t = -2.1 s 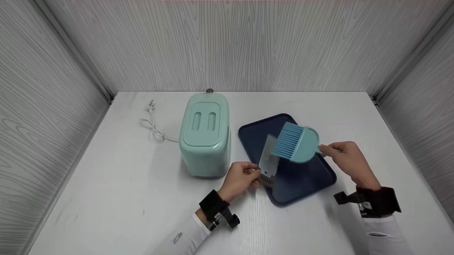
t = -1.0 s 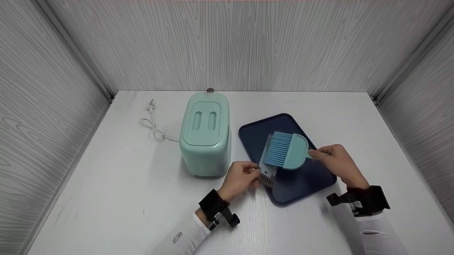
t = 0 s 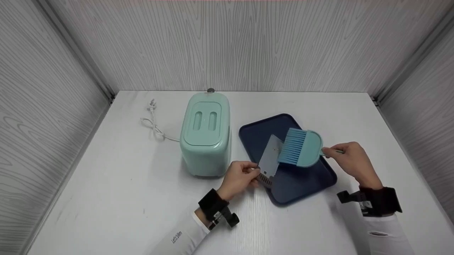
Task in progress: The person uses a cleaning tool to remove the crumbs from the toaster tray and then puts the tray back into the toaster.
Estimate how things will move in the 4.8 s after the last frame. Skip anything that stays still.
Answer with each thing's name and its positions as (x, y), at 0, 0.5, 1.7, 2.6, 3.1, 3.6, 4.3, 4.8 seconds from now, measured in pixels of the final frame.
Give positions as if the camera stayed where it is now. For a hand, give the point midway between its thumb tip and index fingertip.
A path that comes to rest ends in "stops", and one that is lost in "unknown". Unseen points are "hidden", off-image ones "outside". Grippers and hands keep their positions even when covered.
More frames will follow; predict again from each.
teal hand brush: (305, 149) (311, 143) (288, 158) (295, 155) (299, 149) (302, 144) (309, 137) (298, 137)
metal toaster crumb tray: (270, 160) (270, 159) (264, 167) (268, 164) stops
right hand: (321, 148) (327, 144) (302, 154) (309, 150) (314, 147) (316, 143) (324, 137) (313, 135)

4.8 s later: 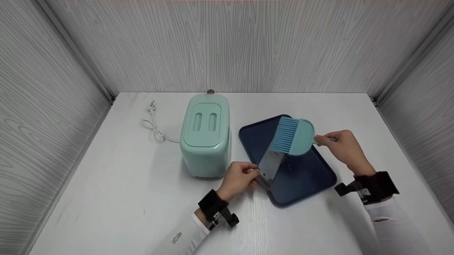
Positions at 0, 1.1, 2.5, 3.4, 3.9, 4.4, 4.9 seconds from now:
teal hand brush: (297, 137) (294, 144) (306, 145) (304, 134) (297, 134) (301, 137) (304, 139)

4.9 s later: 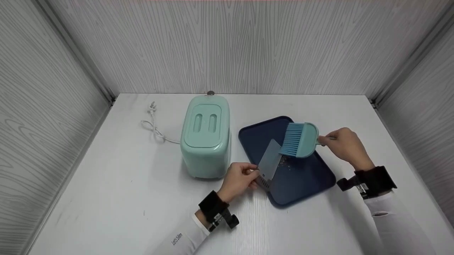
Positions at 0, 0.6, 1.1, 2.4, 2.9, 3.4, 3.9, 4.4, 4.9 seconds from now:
teal hand brush: (303, 140) (307, 140) (305, 139) (300, 146) (302, 142) (304, 138) (309, 136) (301, 132) (293, 138)
right hand: (317, 137) (321, 136) (321, 137) (312, 145) (315, 142) (316, 139) (321, 138) (315, 135) (307, 137)

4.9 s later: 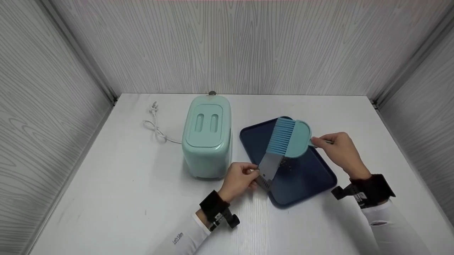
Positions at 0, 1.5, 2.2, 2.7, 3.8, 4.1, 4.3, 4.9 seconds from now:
teal hand brush: (294, 138) (310, 142) (308, 134) (302, 132) (309, 141) (309, 140) (306, 142) (304, 147)
right hand: (308, 138) (322, 141) (321, 135) (315, 133) (321, 141) (322, 140) (321, 142) (317, 146)

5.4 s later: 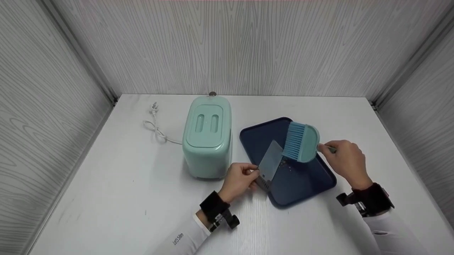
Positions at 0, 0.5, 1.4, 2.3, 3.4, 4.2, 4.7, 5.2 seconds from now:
teal hand brush: (304, 143) (307, 140) (303, 134) (307, 141) (315, 142) (315, 149) (317, 150) (331, 144)
left hand: (257, 167) (256, 167) (256, 167) (257, 167) (255, 166) (254, 167) (250, 169) (248, 170)
right hand: (316, 144) (319, 142) (316, 137) (318, 141) (329, 148) (329, 159) (330, 161) (341, 155)

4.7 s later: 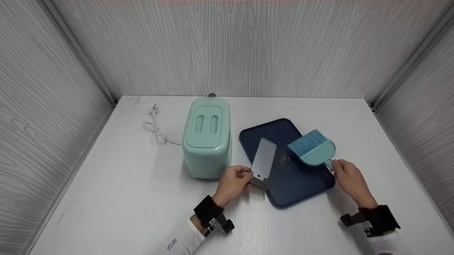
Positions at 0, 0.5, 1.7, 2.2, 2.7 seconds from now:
teal hand brush: (316, 150) (329, 144) (340, 149) (339, 151) hidden
right hand: (329, 162) (340, 156) (350, 160) (349, 161) unknown

